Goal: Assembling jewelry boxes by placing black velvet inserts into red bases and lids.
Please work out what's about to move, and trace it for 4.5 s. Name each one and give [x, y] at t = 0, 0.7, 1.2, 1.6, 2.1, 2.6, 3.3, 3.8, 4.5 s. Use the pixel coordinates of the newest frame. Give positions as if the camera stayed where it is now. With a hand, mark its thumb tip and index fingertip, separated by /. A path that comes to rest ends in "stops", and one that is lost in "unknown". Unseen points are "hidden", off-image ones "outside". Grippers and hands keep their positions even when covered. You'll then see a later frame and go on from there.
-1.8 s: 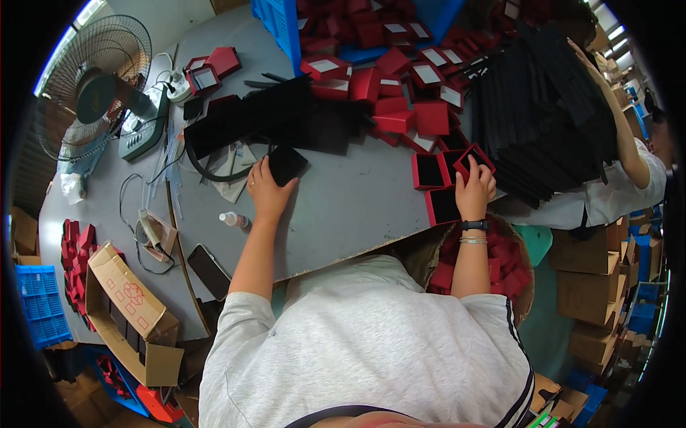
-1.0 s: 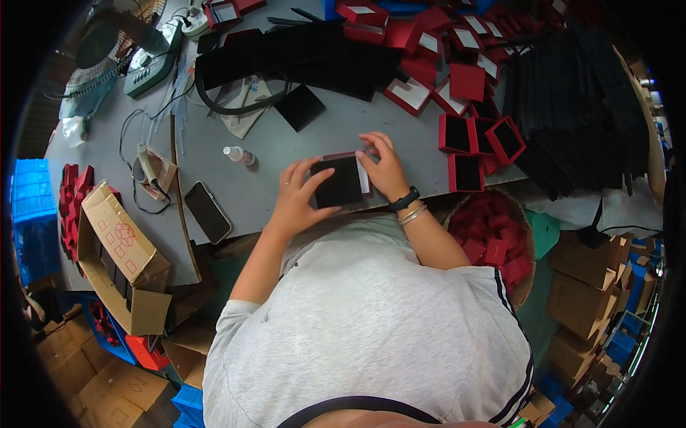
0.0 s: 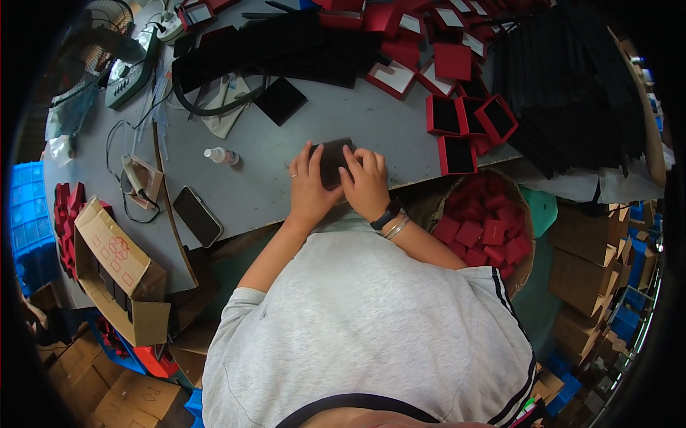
black velvet square insert: [333, 162] [327, 158] [334, 160] [328, 162] [329, 162] [334, 162] [415, 139] stops
red jewelry box half: [333, 164] [328, 159] [335, 162] [330, 163] [331, 162] [334, 163] [415, 139] stops
black velvet square insert: [280, 101] [280, 101] [280, 101] [280, 101] [280, 101] [280, 101] [293, 112] [293, 144] [338, 168]
red jewelry box half: [391, 77] [391, 77] [391, 77] [391, 77] [391, 77] [391, 77] [391, 77] [370, 91] [353, 196]
left hand: [342, 181]/[321, 147] [325, 191]/[326, 181] [317, 193]/[319, 185] [320, 191]/[319, 189] [319, 191]/[319, 186] [321, 190]/[319, 185] [299, 131]/[285, 113] [308, 167]/[281, 138] [351, 190]/[330, 156]
right hand: [343, 170]/[348, 145] [351, 194]/[344, 176] [346, 195]/[333, 183] [332, 188]/[319, 159] [333, 187]/[319, 157] [347, 184]/[344, 153] [418, 161]/[421, 144] [364, 125]/[361, 119] [360, 178]/[363, 168]

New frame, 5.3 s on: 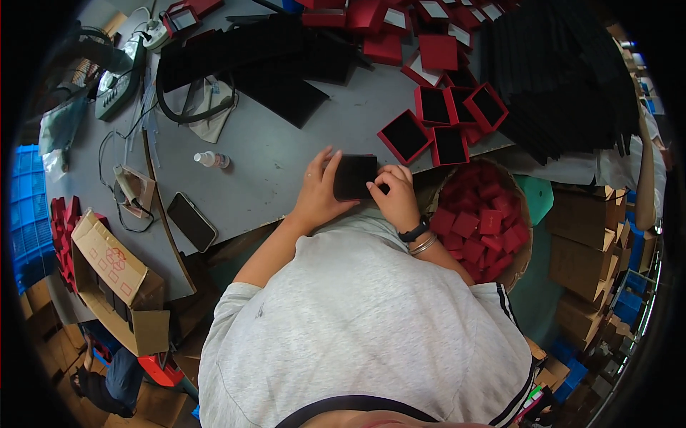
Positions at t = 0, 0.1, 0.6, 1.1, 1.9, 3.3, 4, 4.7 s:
black velvet square insert: [355, 177] [354, 177] [344, 178] [342, 175] [328, 172] [422, 120] stops
red jewelry box half: [346, 183] [346, 183] [348, 181] [345, 176] [332, 172] [419, 117] stops
black velvet square insert: [301, 104] [301, 104] [301, 104] [301, 104] [301, 104] [302, 156] [303, 167] [308, 170]
red jewelry box half: [422, 72] [422, 72] [422, 72] [422, 72] [422, 72] [422, 72] [421, 70] [322, 188]
left hand: [354, 201]/[340, 151] [354, 201]/[342, 155] [348, 200]/[334, 164] [341, 198]/[327, 158] [332, 201]/[309, 144] [281, 177]/[290, 151] [288, 190]/[295, 163] [309, 200]/[310, 174]
right hand: [370, 185]/[378, 186] [371, 186]/[379, 178] [359, 188]/[356, 166] [355, 188]/[351, 167] [329, 189]/[318, 166] [320, 127]/[319, 133] [419, 73]/[420, 71] [327, 168]/[321, 152]

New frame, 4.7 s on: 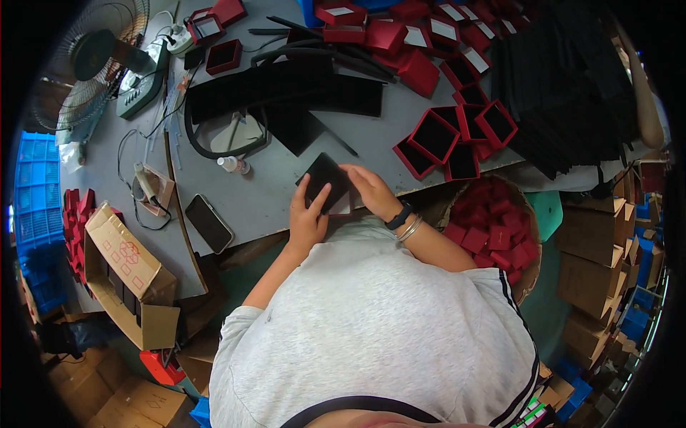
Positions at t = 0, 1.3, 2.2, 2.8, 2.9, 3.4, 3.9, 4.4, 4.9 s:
black velvet square insert: [325, 181] [342, 182] [340, 182] [446, 128] stops
red jewelry box half: [339, 198] [342, 182] [341, 181] [449, 124] [446, 131] stops
red jewelry box half: [419, 73] [419, 73] [419, 73] [419, 73] [419, 73] [402, 65] [335, 168] [326, 168] [330, 158]
black velvet square insert: [296, 131] [296, 131] [296, 131] [296, 131] [296, 131] [296, 131] [296, 131] [294, 141] [293, 159]
left hand: [325, 210]/[327, 185] [343, 206]/[318, 164] [344, 208]/[318, 162] [339, 200]/[322, 166] [338, 199]/[321, 167] [322, 177]/[299, 152] [288, 152]/[296, 128] [280, 158]/[290, 140] [285, 182]/[295, 156]
right hand: [344, 179]/[338, 164] [345, 217]/[340, 201] [350, 208]/[348, 206] [435, 128]/[444, 116] [418, 96]/[430, 78] [390, 86]/[394, 53] [346, 160]/[348, 138] [307, 150]/[313, 124] [326, 136]/[327, 123]

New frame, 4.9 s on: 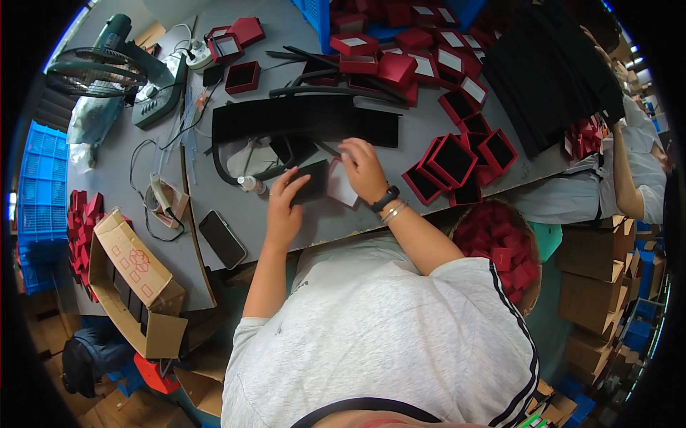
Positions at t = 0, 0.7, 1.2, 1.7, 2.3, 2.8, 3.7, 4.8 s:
red jewelry box half: [343, 183] [354, 191] [353, 191] [350, 191] [351, 187] [390, 168] [461, 147] [461, 147]
black velvet square insert: [309, 182] [354, 190] [353, 189] [350, 190] [351, 187] [391, 167] [462, 146] [462, 146]
black velvet square insert: [294, 148] [294, 148] [294, 148] [294, 148] [294, 148] [294, 148] [299, 157] [307, 188]
long black velvet strip: [284, 118] [284, 118] [284, 118] [284, 118] [284, 118] [284, 118] [296, 129] [294, 130]
left hand: [300, 204]/[311, 179] [351, 214]/[327, 170] [353, 214]/[336, 169] [352, 213]/[340, 175] [352, 208]/[335, 171] [324, 171]/[303, 151] [301, 174]/[304, 168] [300, 213]/[303, 194]
right hand: [340, 162]/[341, 149] [359, 182]/[366, 171] [354, 212]/[356, 188] [356, 226]/[349, 187] [360, 210]/[356, 208] [398, 199]/[392, 189] [328, 158]/[318, 138] [363, 211]/[346, 201]

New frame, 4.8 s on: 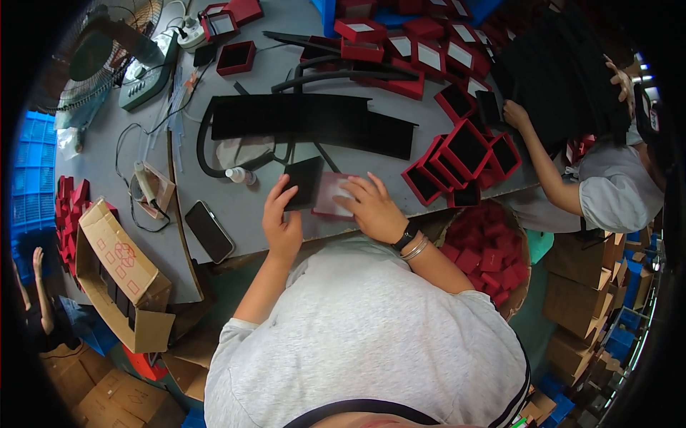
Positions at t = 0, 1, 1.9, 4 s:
black velvet square insert: [302, 183] [332, 196] [329, 198] hidden
red jewelry box half: [338, 196] [330, 197] [326, 200] [457, 145]
left hand: [293, 208]/[297, 189] [335, 218]/[315, 175] [317, 226]/[322, 206] [332, 155]/[327, 125]
right hand: [360, 208]/[342, 197] [339, 205]/[347, 173] [342, 223]/[340, 220] [495, 222]/[515, 197]

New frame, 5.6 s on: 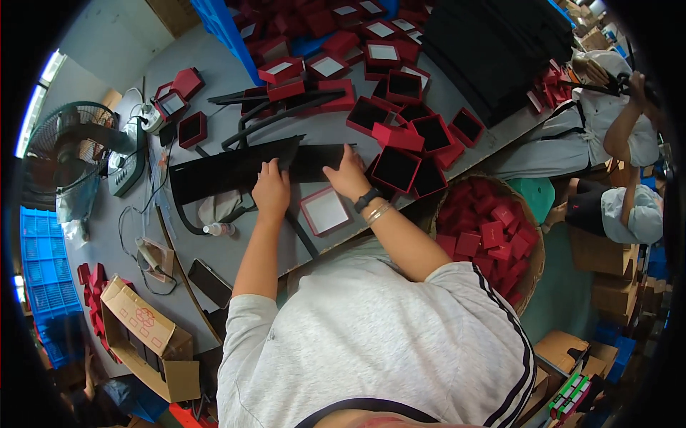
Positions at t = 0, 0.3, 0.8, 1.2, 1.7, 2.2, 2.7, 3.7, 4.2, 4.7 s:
red jewelry box half: [325, 211] [325, 211] [325, 211] [320, 217] [316, 214] [316, 213] [316, 215] [329, 203] [424, 100] [425, 105]
black velvet square insert: [331, 160] [332, 157] [346, 153] [320, 214] [316, 213] [316, 212] [316, 214] [329, 202] [431, 98] [426, 104]
left hand: [287, 169]/[277, 159] [302, 176]/[288, 150] [301, 178]/[293, 152] [325, 237]/[298, 200] [324, 234]/[298, 200] [324, 231]/[296, 199] [323, 233]/[296, 202] [315, 231]/[294, 193] [301, 177]/[285, 156] [279, 167]/[280, 157]
right hand: [326, 169]/[345, 144] [326, 152]/[346, 137] [342, 156]/[350, 133] [325, 206]/[328, 181] [318, 225]/[328, 190] [327, 247]/[323, 215] [328, 246]/[320, 221] [347, 223]/[339, 218] [438, 115]/[438, 109] [355, 136]/[351, 133]

